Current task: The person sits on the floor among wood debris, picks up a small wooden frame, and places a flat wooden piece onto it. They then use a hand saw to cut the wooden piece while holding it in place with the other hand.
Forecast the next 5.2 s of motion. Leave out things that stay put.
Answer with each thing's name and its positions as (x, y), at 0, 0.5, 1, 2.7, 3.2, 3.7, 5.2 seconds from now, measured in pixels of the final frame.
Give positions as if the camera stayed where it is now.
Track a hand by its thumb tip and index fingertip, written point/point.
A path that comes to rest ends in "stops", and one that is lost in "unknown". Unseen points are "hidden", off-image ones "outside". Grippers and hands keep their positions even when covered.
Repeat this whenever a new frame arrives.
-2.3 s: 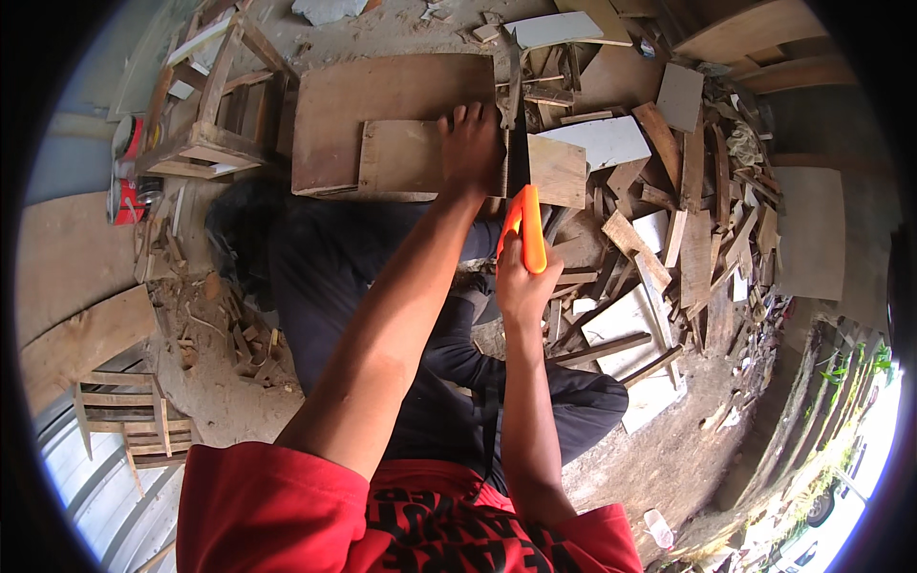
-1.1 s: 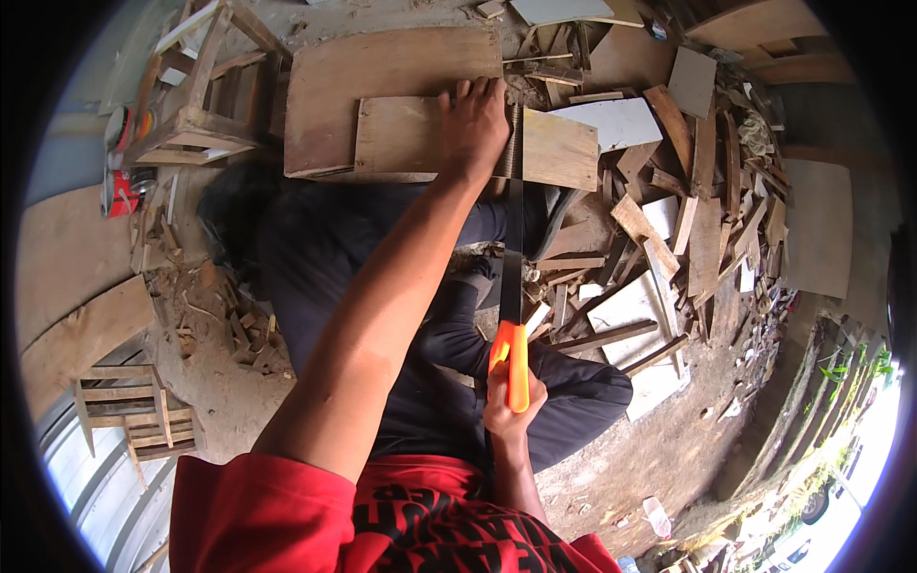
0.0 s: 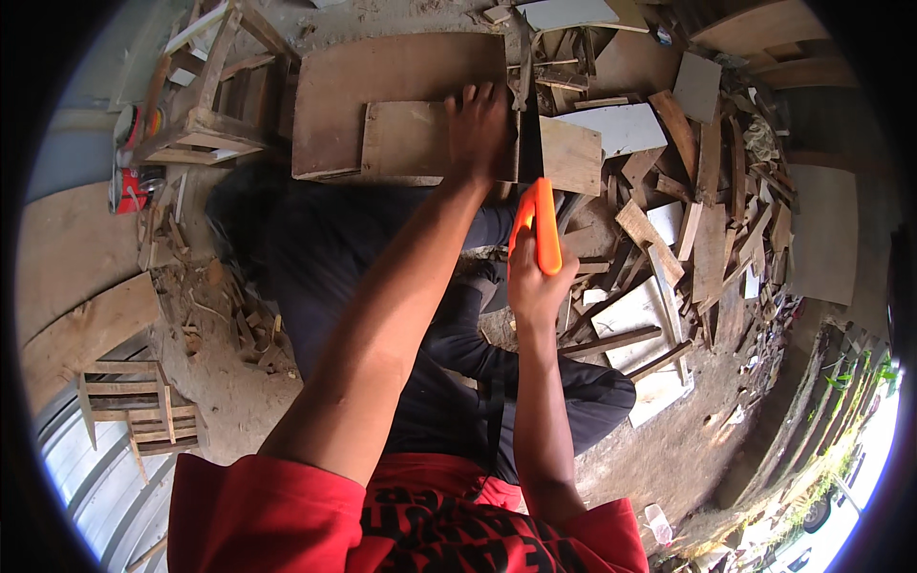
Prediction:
hand saw with orange handle: (533, 165) (515, 280) (529, 157) (519, 263) (533, 159) (523, 246) (524, 277)
right hand: (525, 235)/(518, 243) (503, 357)/(497, 357) (518, 234)/(510, 239) (507, 344)/(503, 346) (526, 227)/(519, 230) (516, 333)/(507, 332) (516, 361)/(511, 360)

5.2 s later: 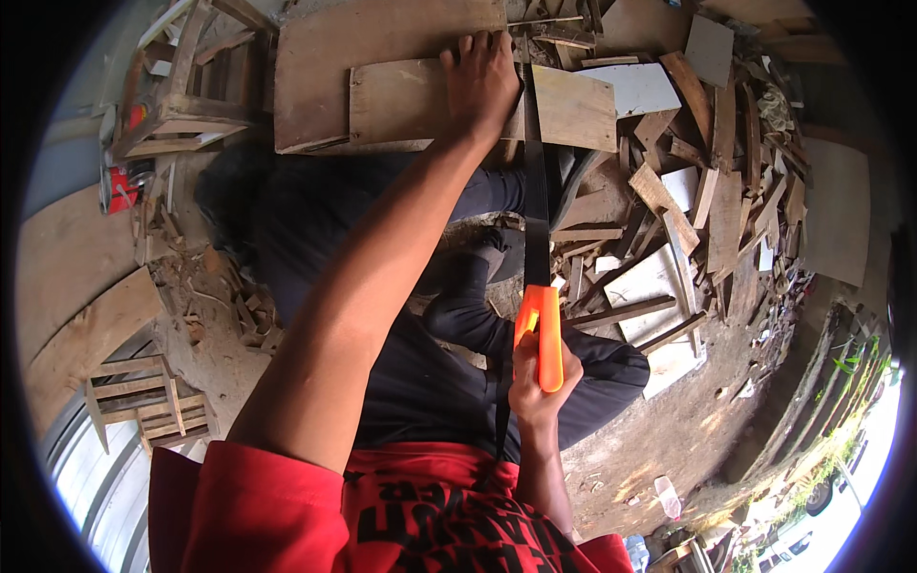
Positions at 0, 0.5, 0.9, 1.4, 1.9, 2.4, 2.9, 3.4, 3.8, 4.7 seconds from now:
hand saw with orange handle: (537, 246) (548, 100) (543, 197) (542, 125) (549, 94) (634, 120) (588, 329) (588, 336) (558, 272) (545, 185)
left hand: (502, 55)/(502, 46) (512, 63)/(503, 42) (503, 63)/(501, 50) (508, 61)/(501, 47) (511, 66)/(509, 50) (504, 56)/(503, 44) (496, 42)/(489, 39) (512, 88)/(506, 53) (501, 66)/(498, 55) (494, 75)/(500, 57)
right hand: (529, 340)/(522, 339) (542, 172)/(536, 187) (540, 294)/(531, 291) (533, 213)/(526, 221) (543, 156)/(539, 171) (598, 203)/(583, 208) (539, 422)/(546, 417) (546, 436)/(537, 426) (530, 365)/(532, 367) (540, 281)/(531, 301)

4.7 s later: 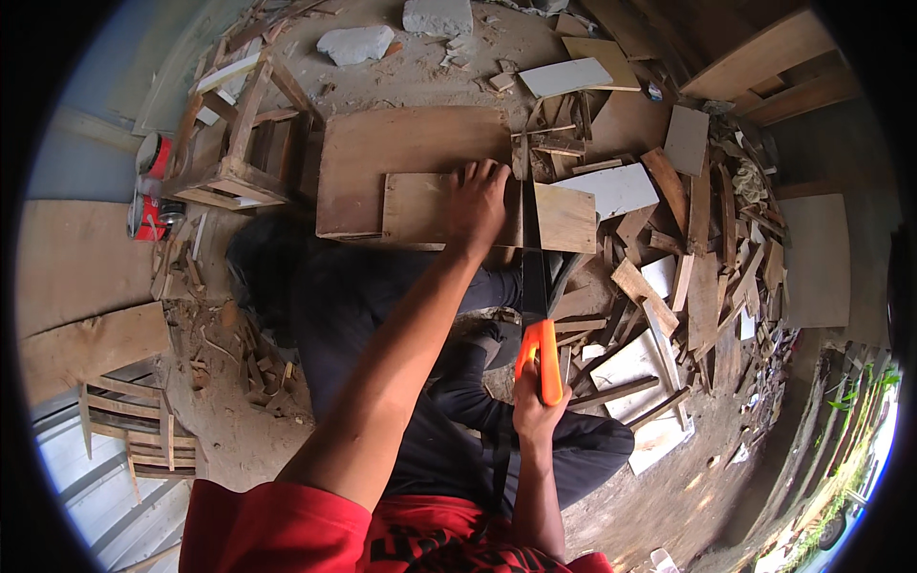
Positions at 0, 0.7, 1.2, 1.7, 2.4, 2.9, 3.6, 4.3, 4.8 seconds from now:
hand saw with orange handle: (534, 284) (528, 336) (534, 215) (533, 275) (532, 329) (529, 244) (537, 193) (536, 181) (529, 311)
right hand: (529, 363)/(522, 380) (514, 407)/(510, 423) (525, 276)/(521, 294) (526, 350)/(520, 367) (520, 400)/(515, 413) (518, 314)/(516, 328) (527, 250)/(524, 266) (530, 235)/(527, 255) (519, 383)/(515, 399)

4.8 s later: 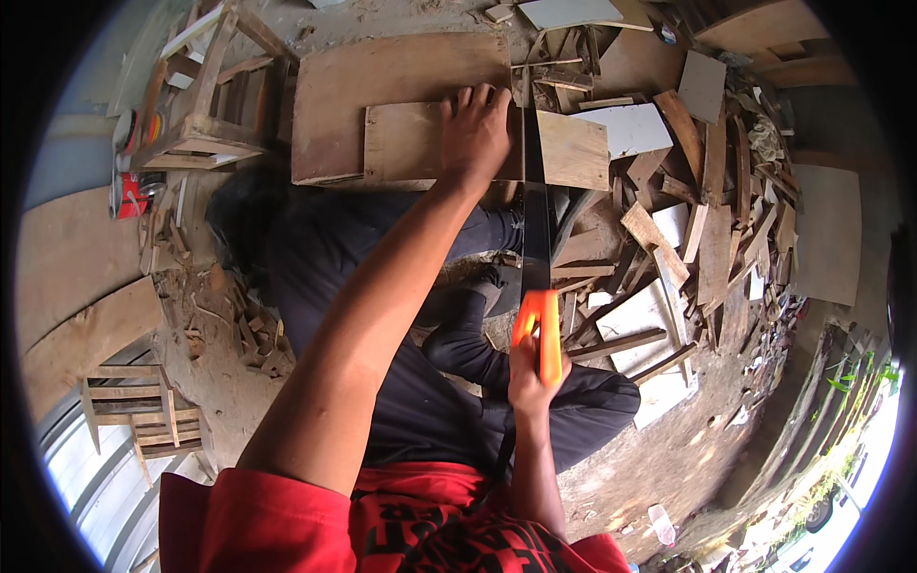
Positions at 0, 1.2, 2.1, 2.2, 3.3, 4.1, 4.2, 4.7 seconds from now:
hand saw with orange handle: (536, 255) (538, 158) (533, 248) (527, 292) (548, 117) (549, 118) (541, 85) (552, 229)
right hand: (523, 337)/(519, 354) (523, 236)/(521, 252) (518, 327)/(511, 343) (510, 366)/(504, 379) (537, 186)/(532, 206) (545, 194)/(540, 205) (540, 154)/(538, 167) (549, 322)/(542, 329)

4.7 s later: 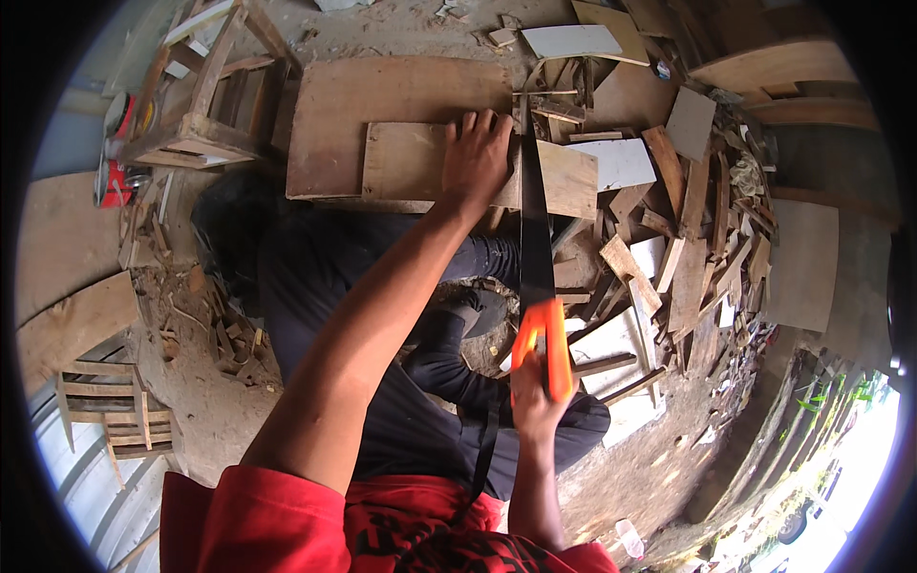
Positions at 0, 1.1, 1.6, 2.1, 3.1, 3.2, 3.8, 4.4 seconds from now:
hand saw with orange handle: (537, 265) (543, 117) (528, 289) (532, 216) (524, 306) (524, 298) (532, 238) (548, 123)
right hand: (529, 352)/(523, 358) (531, 175)/(530, 193) (518, 372)/(511, 388) (519, 294)/(513, 314) (509, 375)/(504, 391) (511, 369)/(506, 383) (524, 328)/(518, 342) (533, 195)/(526, 208)

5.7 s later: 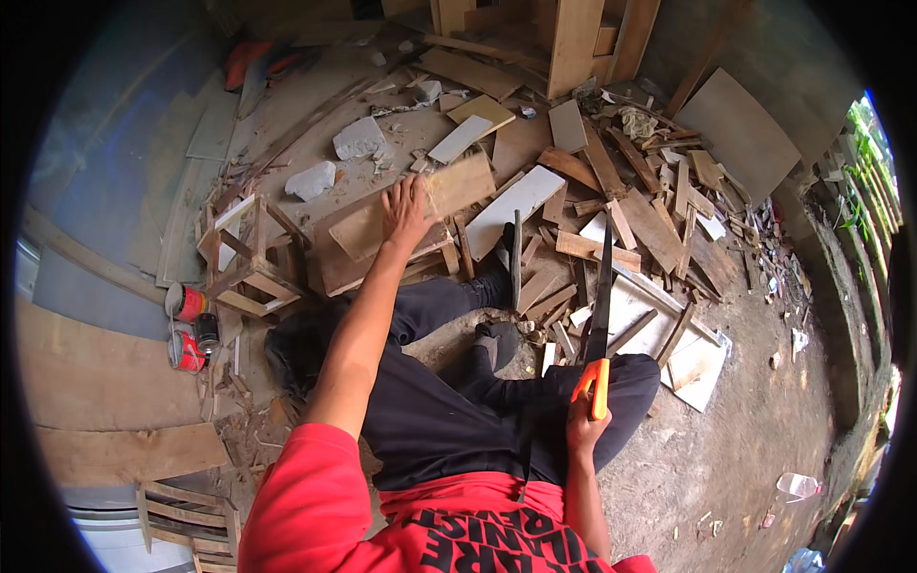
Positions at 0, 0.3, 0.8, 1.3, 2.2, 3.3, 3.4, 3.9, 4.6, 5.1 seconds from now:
hand saw with orange handle: (599, 329) (601, 330) (559, 330) (491, 348) (499, 321) (501, 323) (510, 322) (512, 339) (501, 322) (484, 311)
flat light wooden plank: (415, 206) (412, 223) (413, 234) (420, 248) (413, 213) (416, 230) (425, 235) (426, 265) (440, 271) (446, 275)
brown wooden box stand with flat top: (378, 235) (378, 235) (378, 235) (378, 235) (378, 235) (378, 235) (378, 235) (380, 271) stops
left hand: (439, 219)/(422, 176) (422, 233)/(415, 195) (422, 232)/(418, 207) (430, 248)/(429, 230) (411, 198)/(415, 184) (393, 248)/(408, 249) (394, 253)/(409, 253) (405, 282)/(420, 283) (437, 257)/(425, 243) (440, 253)/(436, 248)
right hand: (585, 394)/(578, 404) (584, 391)/(578, 399) (546, 415)/(545, 429) (493, 432)/(493, 439) (498, 413)/(499, 420) (511, 408)/(508, 417) (517, 408)/(512, 416) (527, 421)/(519, 429) (503, 382)/(512, 396) (491, 366)/(503, 381)

